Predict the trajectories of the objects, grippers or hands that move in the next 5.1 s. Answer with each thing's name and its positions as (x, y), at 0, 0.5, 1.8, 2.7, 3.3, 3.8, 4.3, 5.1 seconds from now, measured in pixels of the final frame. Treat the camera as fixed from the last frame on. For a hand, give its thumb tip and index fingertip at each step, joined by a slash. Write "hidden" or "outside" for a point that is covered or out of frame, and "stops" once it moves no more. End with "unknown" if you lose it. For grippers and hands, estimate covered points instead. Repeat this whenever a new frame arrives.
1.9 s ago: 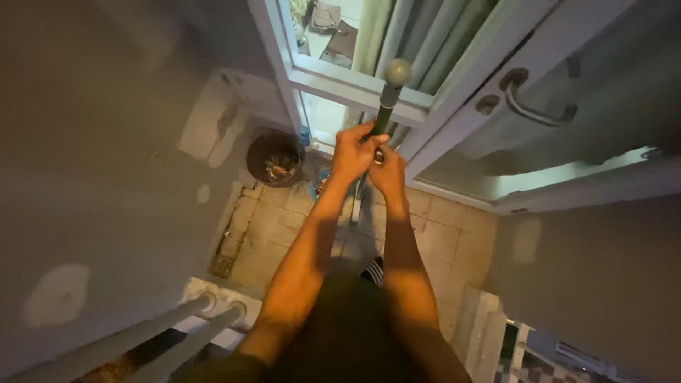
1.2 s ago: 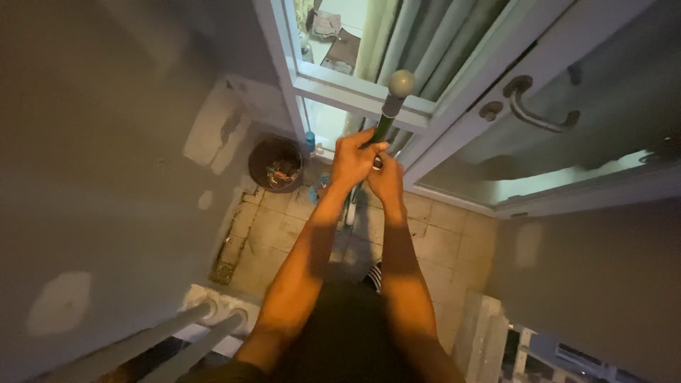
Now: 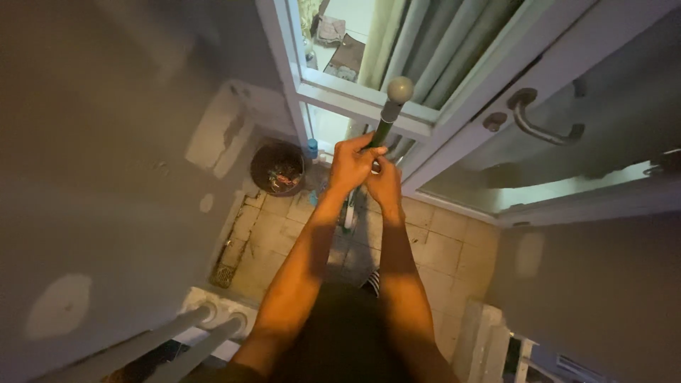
green-handled broom: (381, 133) (383, 136) (376, 133) (403, 139) (383, 134) (368, 132) (405, 139) (389, 136)
left hand: (382, 149)/(383, 133) (385, 152)/(388, 140) (377, 149)/(377, 137) (407, 155)/(409, 147) (387, 148)/(387, 139) (371, 146)/(373, 135) (406, 155)/(407, 139) (392, 152)/(393, 142)
right hand: (362, 166)/(369, 156) (368, 167)/(374, 157) (363, 165)/(366, 154) (391, 171)/(395, 158) (372, 166)/(376, 154) (358, 163)/(361, 148) (392, 170)/(394, 159) (376, 168)/(381, 156)

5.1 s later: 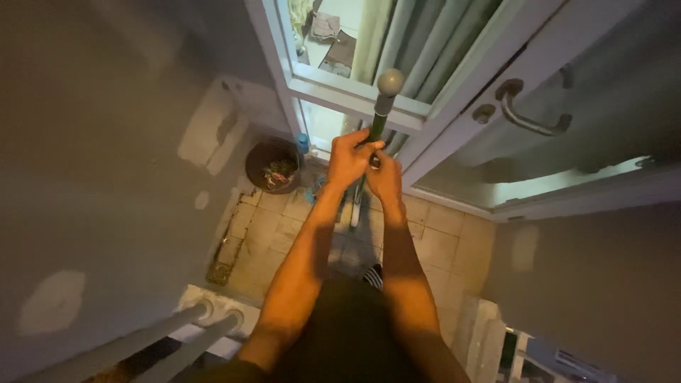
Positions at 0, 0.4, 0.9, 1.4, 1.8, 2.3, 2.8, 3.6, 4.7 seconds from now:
green-handled broom: (377, 128) (362, 126) (383, 129) (398, 129) (378, 125) (353, 133) (373, 158) (496, 217) (568, 309)
blue long-handled dustpan: (316, 190) (316, 190) (316, 190) (316, 190) (316, 190) (316, 190) (313, 194) (397, 226) (469, 242)
left hand: (379, 143)/(379, 134) (361, 140)/(362, 125) (384, 144)/(384, 130) (403, 145)/(402, 134) (380, 140)/(380, 126) (333, 132)/(320, 108) (328, 150)/(322, 138) (416, 182)/(412, 170) (517, 219)/(526, 214)
right hand: (365, 160)/(370, 148) (348, 157)/(352, 149) (370, 161)/(374, 145) (386, 162)/(390, 153) (367, 157)/(370, 149) (338, 148)/(345, 139) (354, 165)/(362, 163) (473, 218)/(477, 219) (555, 294)/(562, 303)

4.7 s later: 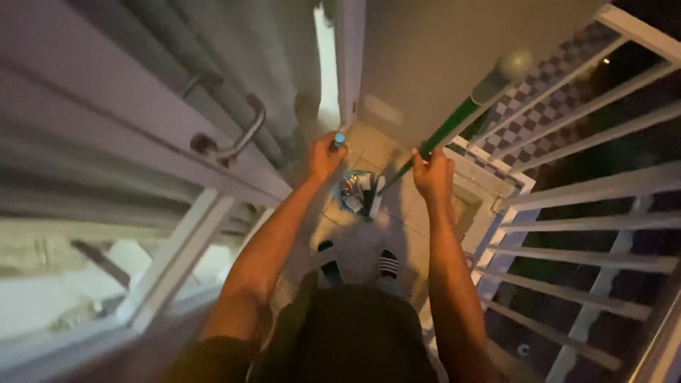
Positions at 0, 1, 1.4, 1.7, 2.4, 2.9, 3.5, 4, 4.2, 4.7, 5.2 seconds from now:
green-handled broom: (430, 145) (493, 168) (483, 160) (480, 153) (482, 148) (486, 144) (488, 141) (479, 141) (479, 138) (486, 137) (477, 138)
blue long-handled dustpan: (355, 191) (405, 184) (395, 174) (392, 165) (423, 184) stops
left hand: (344, 146)/(342, 136) (406, 135)/(404, 125) (401, 128)/(398, 120) (409, 120)/(409, 100) (486, 159)/(494, 130) (485, 152)/(491, 147) (485, 147)/(496, 144) (481, 149)/(484, 144) (481, 147)/(488, 138) (489, 146)/(497, 136) (476, 145)/(487, 136)
right hand: (415, 151)/(424, 146) (473, 171)/(481, 168) (466, 162)/(473, 161) (463, 155)/(472, 152) (467, 159)/(481, 153) (460, 157)/(463, 154) (457, 157)/(463, 151) (450, 160)/(456, 154) (446, 157)/(453, 151) (454, 156)/(461, 154) (444, 157)/(451, 150)

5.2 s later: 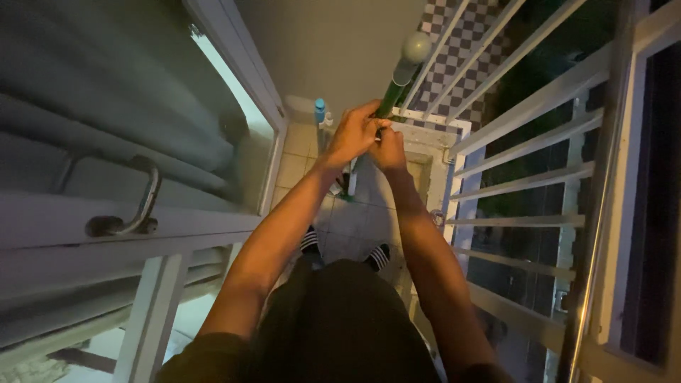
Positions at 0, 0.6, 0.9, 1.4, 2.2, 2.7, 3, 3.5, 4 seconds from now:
green-handled broom: (385, 107) (413, 113) (429, 114) (406, 117) (391, 110) (408, 114) (405, 118) (402, 114) (394, 118)
left hand: (383, 118)/(390, 105) (417, 125)/(417, 115) (438, 126)/(436, 117) (412, 130)/(414, 123) (392, 122)/(395, 113) (411, 127)/(417, 116) (407, 131)/(414, 124) (396, 127)/(404, 114) (389, 132)/(400, 120)
right hand: (366, 135)/(371, 125) (393, 139)/(396, 130) (412, 140)/(415, 133) (387, 143)/(395, 133) (375, 130)/(378, 123) (394, 139)/(397, 131) (394, 140)/(397, 132) (385, 134)/(387, 132) (383, 136)/(385, 133)

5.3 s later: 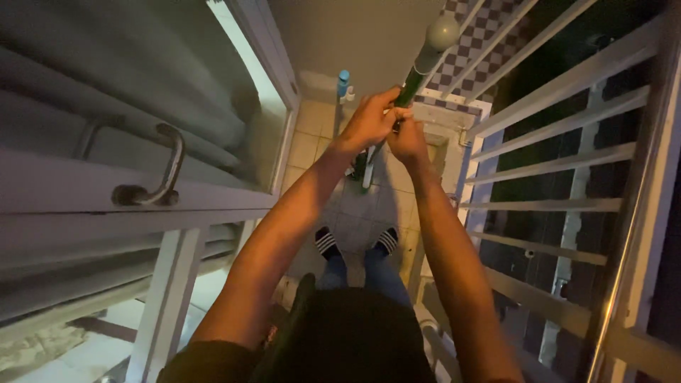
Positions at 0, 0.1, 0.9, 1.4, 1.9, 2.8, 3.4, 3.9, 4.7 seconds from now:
green-handled broom: (404, 98) (401, 97) (406, 87) (405, 80) (406, 78) (402, 78) (404, 87) (408, 98) (450, 121)
left hand: (409, 110)/(404, 102) (401, 107)/(402, 99) (412, 105)/(411, 89) (412, 99)/(412, 84) (407, 96)/(409, 75) (410, 97)/(411, 85) (415, 99)/(408, 70) (352, 95)/(342, 68) (372, 89)/(371, 72)
right hand: (388, 121)/(391, 111) (387, 124)/(389, 117) (392, 122)/(393, 115) (392, 120)/(399, 110) (394, 117)/(393, 107) (394, 116)/(395, 112) (394, 117)/(399, 110) (391, 113)/(397, 114) (430, 125)/(435, 129)

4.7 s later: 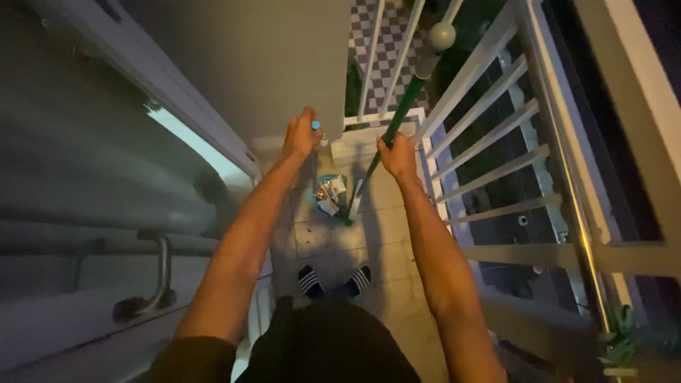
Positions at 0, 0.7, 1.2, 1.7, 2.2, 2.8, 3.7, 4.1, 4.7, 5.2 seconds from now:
green-handled broom: (393, 130) (432, 147) (444, 165) (466, 175) (454, 174) (446, 166) (470, 170) (473, 172) (478, 173) (498, 190)
blue long-handled dustpan: (330, 195) (356, 189) (360, 174) (383, 175) (374, 169) (372, 150) (387, 161) stops
left hand: (319, 129)/(313, 116) (361, 120)/(357, 108) (387, 113)/(392, 99) (409, 112)/(412, 101) (413, 109)/(427, 92) (421, 98)/(428, 86) (470, 177)/(474, 166) (468, 174)/(469, 172) (467, 179)/(473, 178) (487, 200)/(496, 187)
right hand: (378, 139)/(384, 140) (417, 152)/(422, 156) (429, 161)/(437, 167) (449, 172)/(452, 179) (440, 168)/(442, 176) (435, 158)/(438, 166) (449, 174)/(446, 178) (447, 179)/(452, 179) (443, 181)/(448, 181) (456, 186)/(466, 190)

